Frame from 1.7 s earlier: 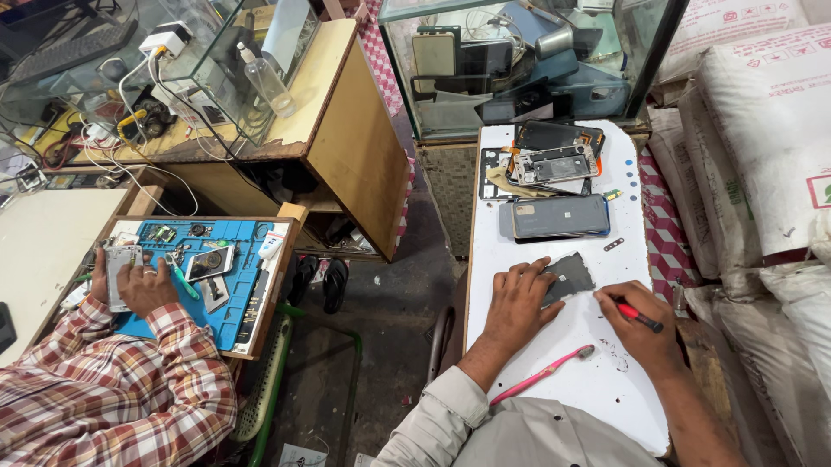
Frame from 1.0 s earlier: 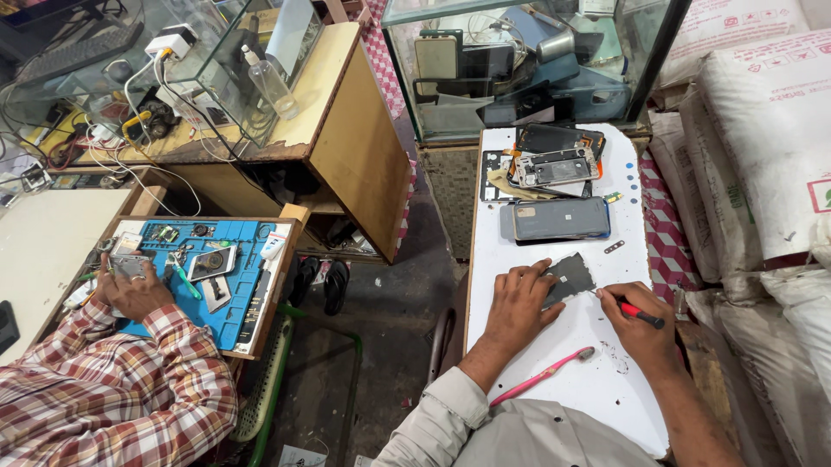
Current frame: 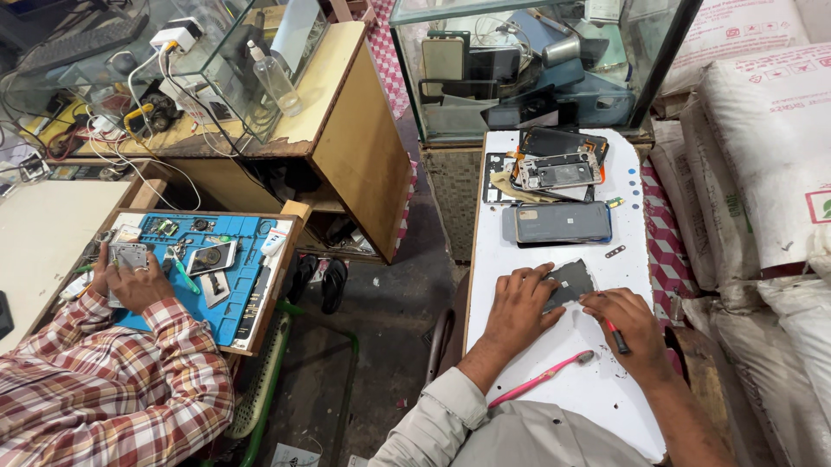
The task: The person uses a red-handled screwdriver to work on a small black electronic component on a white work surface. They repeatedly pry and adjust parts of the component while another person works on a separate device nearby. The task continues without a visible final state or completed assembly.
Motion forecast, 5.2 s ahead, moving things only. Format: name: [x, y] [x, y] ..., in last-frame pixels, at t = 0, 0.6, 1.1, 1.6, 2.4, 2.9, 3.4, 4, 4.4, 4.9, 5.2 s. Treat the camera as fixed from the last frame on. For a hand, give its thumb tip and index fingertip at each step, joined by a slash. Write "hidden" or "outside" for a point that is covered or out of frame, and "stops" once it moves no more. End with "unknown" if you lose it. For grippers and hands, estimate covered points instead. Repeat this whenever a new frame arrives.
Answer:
red and black screwdriver: [615, 333] [613, 334] [618, 330] [615, 329] [614, 330] [612, 328] [601, 325] [624, 314] [644, 321] [612, 301] [612, 298]
broken black phone back panel: [566, 284] [569, 289] [573, 289] [574, 289] [570, 287] [571, 288] [570, 286] [572, 289] [553, 266] stops
left hand: [560, 314]/[555, 284] [564, 318]/[562, 286] [565, 319]/[564, 285] [565, 318]/[563, 287] [563, 317]/[559, 283] [563, 317]/[560, 283] [562, 316]/[560, 284] [562, 314]/[560, 284] [548, 294]/[542, 265] stops
right hand: [590, 314]/[585, 301] [591, 314]/[586, 307] [598, 306]/[595, 299] [593, 306]/[597, 299] [591, 310]/[590, 302] [594, 309]/[589, 299] [588, 310]/[584, 299] [599, 292]/[599, 284] [615, 289]/[595, 282] [593, 296]/[597, 284] [593, 293]/[597, 282]

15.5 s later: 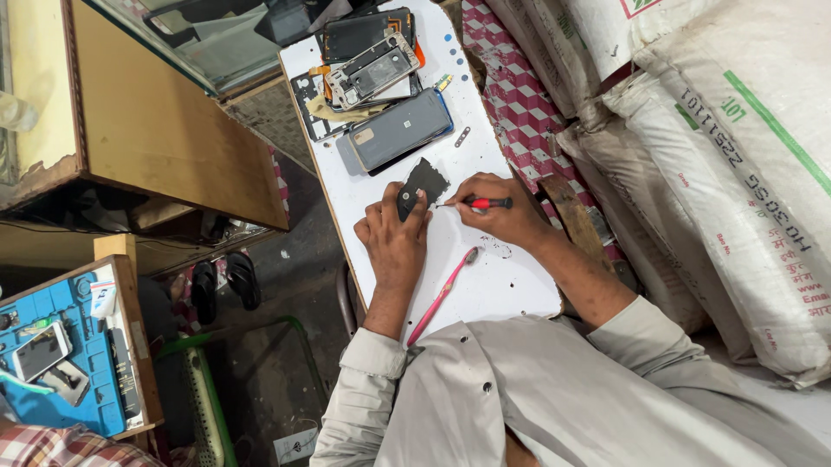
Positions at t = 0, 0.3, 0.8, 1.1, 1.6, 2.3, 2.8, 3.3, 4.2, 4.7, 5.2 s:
red and black screwdriver: [479, 204] [515, 175] [564, 150] [601, 171] [614, 160] [600, 165] [593, 161] [610, 160] [605, 164] [603, 164] [597, 172]
broken black phone back panel: [421, 189] [419, 190] [423, 197] [425, 201] [425, 206] [426, 207] stops
left hand: [429, 218]/[424, 197] [430, 217]/[422, 197] [428, 226]/[422, 203] [434, 228]/[427, 207] [436, 231]/[428, 210] [436, 231]/[428, 209] [436, 230]/[429, 209] stops
right hand: [461, 209]/[458, 201] [487, 173]/[487, 168] [590, 141]/[570, 138] [598, 158]/[583, 144] [596, 149]/[578, 147] [590, 140]/[584, 141] [578, 145]/[563, 161] [601, 135]/[571, 152] [591, 139]/[562, 163] [588, 138]/[560, 162] [567, 153]/[563, 156]

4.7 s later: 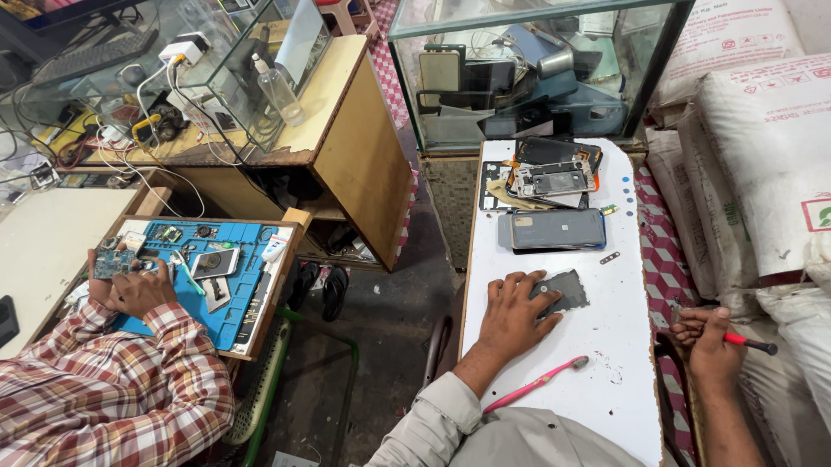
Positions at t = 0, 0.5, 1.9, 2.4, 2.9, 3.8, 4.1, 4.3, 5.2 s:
red and black screwdriver: [732, 337] [723, 342] [613, 306] [608, 311] [607, 310] [600, 316] [602, 315] [602, 314] [596, 318]
left hand: [558, 320]/[557, 298] [559, 320]/[558, 297] [557, 312]/[548, 281] [559, 314]/[550, 281] [559, 314]/[549, 286] [557, 309]/[551, 285] [548, 299]/[549, 281] [547, 297]/[547, 285] [544, 290]/[544, 286]
right hand: [725, 306]/[684, 317] [696, 311]/[690, 312] [587, 295]/[586, 283] [585, 303]/[585, 289] [583, 307]/[580, 296] [578, 313]/[575, 296] stops

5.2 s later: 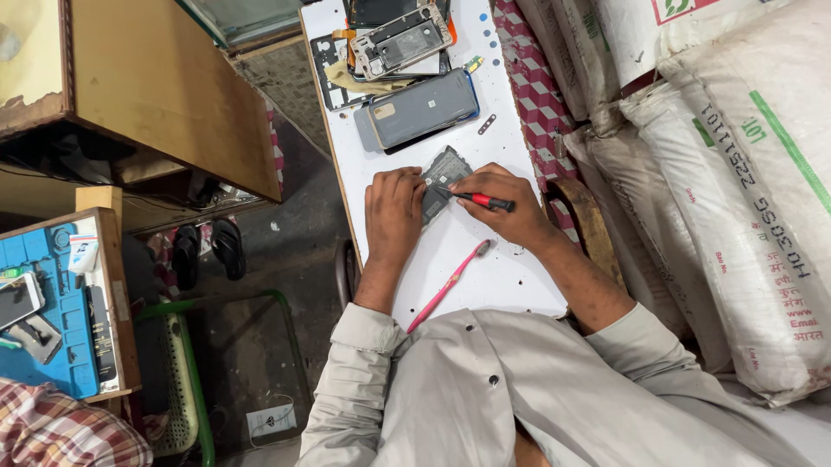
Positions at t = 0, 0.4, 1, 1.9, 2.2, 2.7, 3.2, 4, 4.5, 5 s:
left hand: [423, 187]/[422, 183] [423, 188]/[420, 183] [453, 216]/[424, 166] [445, 212]/[425, 169] [452, 217]/[433, 176] stops

